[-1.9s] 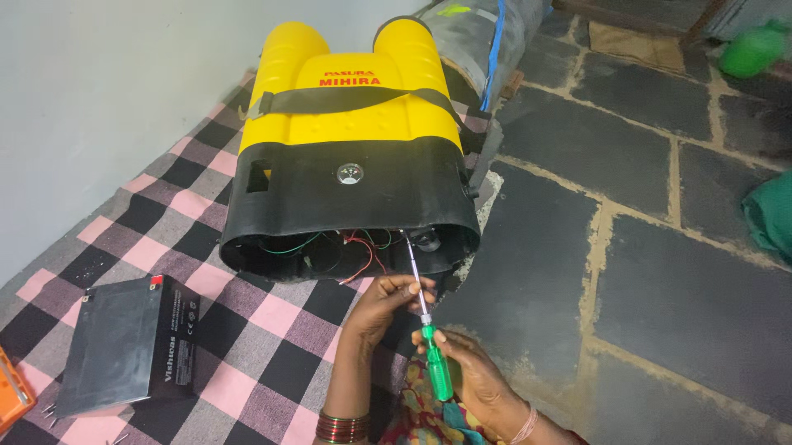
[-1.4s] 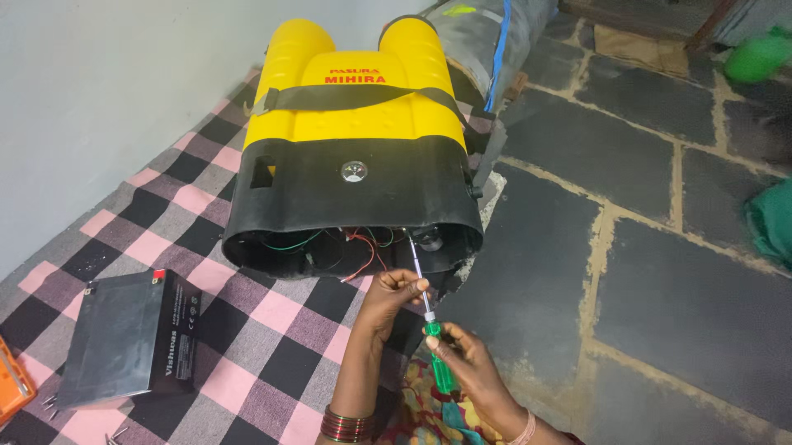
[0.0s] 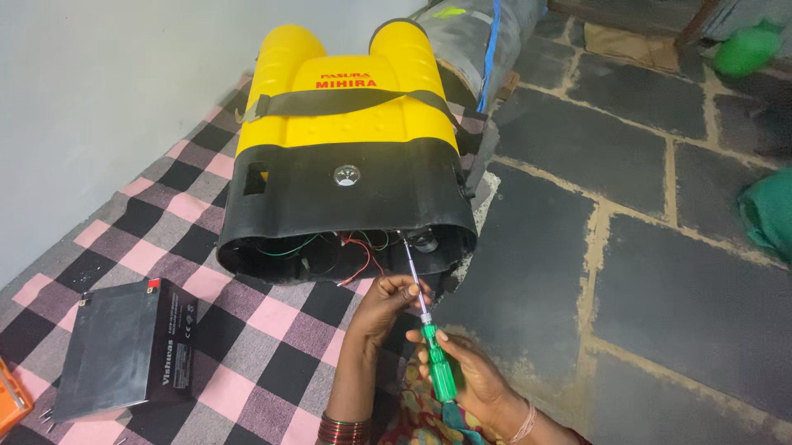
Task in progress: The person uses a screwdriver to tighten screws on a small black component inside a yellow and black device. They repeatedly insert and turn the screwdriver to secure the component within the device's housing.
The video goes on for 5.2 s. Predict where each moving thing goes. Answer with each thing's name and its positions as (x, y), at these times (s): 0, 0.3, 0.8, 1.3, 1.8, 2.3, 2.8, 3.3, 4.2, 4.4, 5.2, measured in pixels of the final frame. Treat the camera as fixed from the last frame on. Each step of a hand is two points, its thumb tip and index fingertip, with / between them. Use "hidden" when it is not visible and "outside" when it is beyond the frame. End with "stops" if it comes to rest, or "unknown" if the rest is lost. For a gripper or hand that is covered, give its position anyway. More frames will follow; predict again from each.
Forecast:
right hand: (439, 332)/(411, 337) (430, 336)/(418, 327) (444, 326)/(408, 334) (438, 335)/(422, 331) (440, 333)/(421, 334) (445, 327)/(415, 336) (428, 341)/(416, 337) (437, 334)/(407, 335) (432, 337)/(410, 337) stops

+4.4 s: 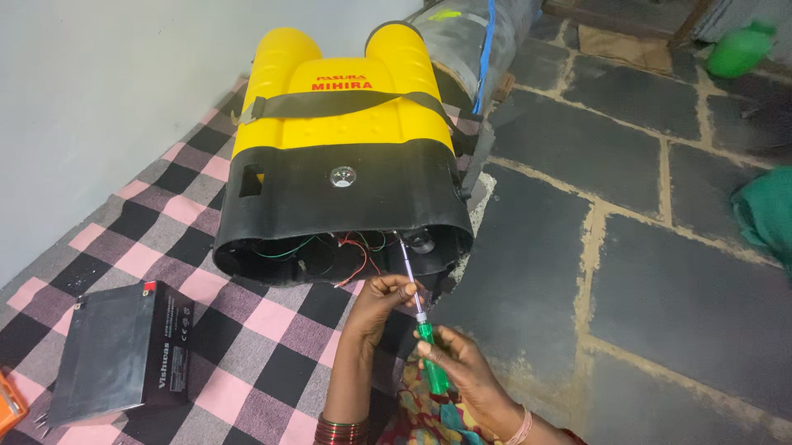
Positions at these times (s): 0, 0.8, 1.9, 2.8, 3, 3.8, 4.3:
right hand: (424, 344)/(413, 337) (427, 342)/(414, 335) (433, 336)/(414, 333) (435, 333)/(418, 327) (442, 329)/(416, 329) (438, 330)/(418, 337) (448, 324)/(415, 331)

